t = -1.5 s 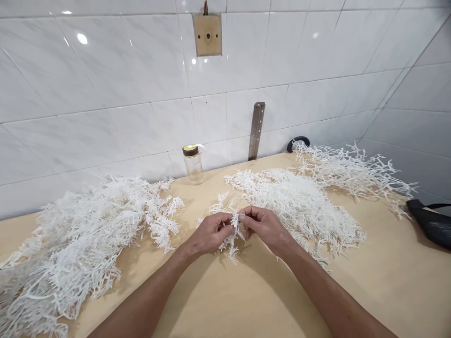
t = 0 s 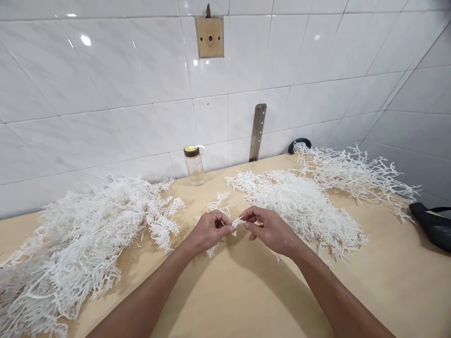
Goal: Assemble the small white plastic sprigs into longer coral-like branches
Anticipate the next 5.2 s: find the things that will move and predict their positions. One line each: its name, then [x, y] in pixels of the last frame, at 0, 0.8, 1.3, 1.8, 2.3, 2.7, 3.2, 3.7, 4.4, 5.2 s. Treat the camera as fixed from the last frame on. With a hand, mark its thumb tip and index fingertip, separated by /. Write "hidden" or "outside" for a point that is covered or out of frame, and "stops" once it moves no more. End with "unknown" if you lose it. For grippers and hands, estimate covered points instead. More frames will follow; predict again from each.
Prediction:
left hand: [238, 228]/[232, 229] [238, 235]/[237, 235] [238, 233]/[235, 238] [236, 236]/[235, 238] [240, 231]/[236, 236] [237, 227]/[233, 232] [240, 224]/[236, 230] [241, 226]/[235, 232] [238, 231]/[233, 236] [233, 223]/[229, 231]
right hand: [244, 222]/[241, 220] [243, 225]/[241, 230] [244, 224]/[243, 230] [246, 228]/[245, 232] [252, 214]/[253, 215] [243, 219]/[240, 217] [239, 221]/[239, 223] [241, 223]/[239, 229] [244, 224]/[242, 227] [241, 219]/[237, 222]

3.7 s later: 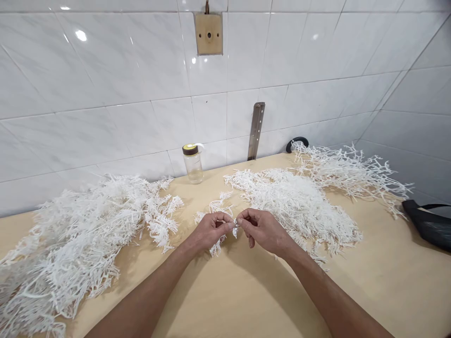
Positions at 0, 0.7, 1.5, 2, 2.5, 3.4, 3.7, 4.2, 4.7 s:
white plastic branch with sprigs: [225, 232] [224, 235] [219, 233] [220, 234] [220, 235] [206, 223] [210, 226] [220, 233] [222, 233]
left hand: [239, 224]/[233, 230] [237, 228]/[232, 233] [231, 221]/[228, 229] [233, 222]/[227, 230] [234, 225]/[227, 231] [212, 209]/[211, 212] [220, 212]/[217, 216] [231, 217]/[228, 224] [234, 217]/[227, 225]
right hand: [239, 221]/[238, 227] [242, 222]/[240, 225] [239, 217]/[236, 219] [236, 222]/[233, 224] [235, 224]/[234, 228] [224, 236]/[221, 242] [269, 204]/[266, 204] [234, 221]/[230, 220] [235, 220]/[231, 221]

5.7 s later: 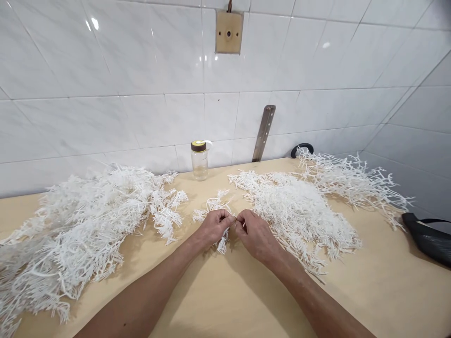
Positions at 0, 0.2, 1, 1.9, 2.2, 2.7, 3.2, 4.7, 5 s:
left hand: [239, 217]/[232, 226] [240, 218]/[233, 226] [233, 211]/[229, 219] [239, 212]/[231, 222] [239, 211]/[231, 220] [237, 213]/[231, 222] [234, 213]/[228, 223] [233, 219]/[232, 225] [229, 210]/[225, 219]
right hand: [239, 223]/[239, 226] [242, 222]/[242, 227] [250, 211]/[246, 211] [234, 222]/[235, 228] [237, 222]/[237, 226] [234, 220]/[238, 229] [235, 224]/[236, 226] [239, 228]/[240, 231] [235, 228]/[236, 230]

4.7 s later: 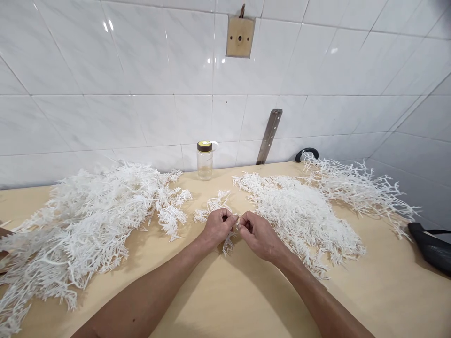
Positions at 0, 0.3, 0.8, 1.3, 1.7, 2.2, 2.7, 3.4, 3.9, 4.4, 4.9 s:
white plastic branch with sprigs: [230, 232] [223, 226] [227, 227] [227, 226] [227, 227] [228, 223] [234, 222] [242, 226] [239, 225] [236, 222] [233, 216]
left hand: [237, 219]/[236, 224] [234, 210]/[229, 219] [239, 210]/[231, 218] [239, 209]/[231, 218] [238, 210]/[231, 219] [237, 207]/[233, 215] [241, 219]/[238, 209] [244, 221]/[240, 210] [243, 220]/[237, 217] [239, 218]/[240, 223] [231, 217]/[231, 219]
right hand: [243, 228]/[244, 231] [240, 228]/[241, 230] [243, 220]/[241, 219] [241, 220]/[236, 220] [239, 222]/[239, 228] [254, 215]/[254, 220] [305, 198]/[305, 198] [248, 217]/[251, 224] [244, 220]/[246, 222] [243, 217]/[249, 221] [241, 220]/[243, 223]

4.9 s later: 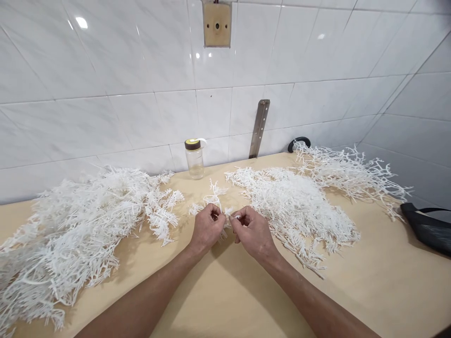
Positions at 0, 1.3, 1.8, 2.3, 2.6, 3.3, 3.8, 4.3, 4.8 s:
white plastic branch with sprigs: [223, 215] [224, 210] [223, 205] [224, 208] [227, 209] [230, 211] [229, 212] stops
left hand: [222, 216]/[222, 218] [235, 210]/[230, 218] [230, 208]/[226, 212] [231, 209]/[228, 215] [232, 214]/[230, 222] [231, 215]/[227, 226] [233, 217]/[229, 226] stops
right hand: [232, 218]/[234, 221] [236, 215]/[228, 214] [232, 220]/[222, 214] [248, 202]/[246, 200] [235, 212]/[233, 208] [237, 209]/[239, 216] [239, 216]/[236, 221] stops

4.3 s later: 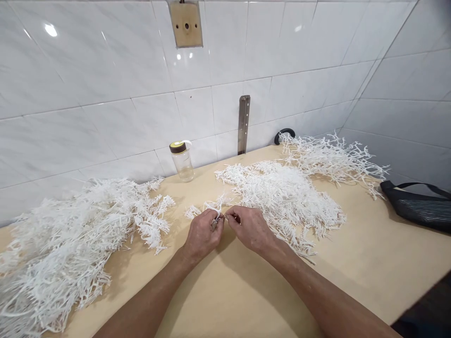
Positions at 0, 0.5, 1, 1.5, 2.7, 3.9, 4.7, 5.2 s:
left hand: [221, 219]/[219, 227] [222, 220]/[222, 228] [229, 221]/[225, 229] [222, 214]/[222, 221] [222, 217]/[221, 225] [222, 214]/[221, 223] [218, 206]/[215, 220] [220, 207]/[216, 221]
right hand: [230, 216]/[225, 220] [232, 216]/[227, 221] [238, 211]/[236, 214] [229, 205]/[232, 215] [237, 209]/[235, 214] [227, 218]/[226, 222] [246, 199]/[244, 201] [226, 217]/[225, 222]

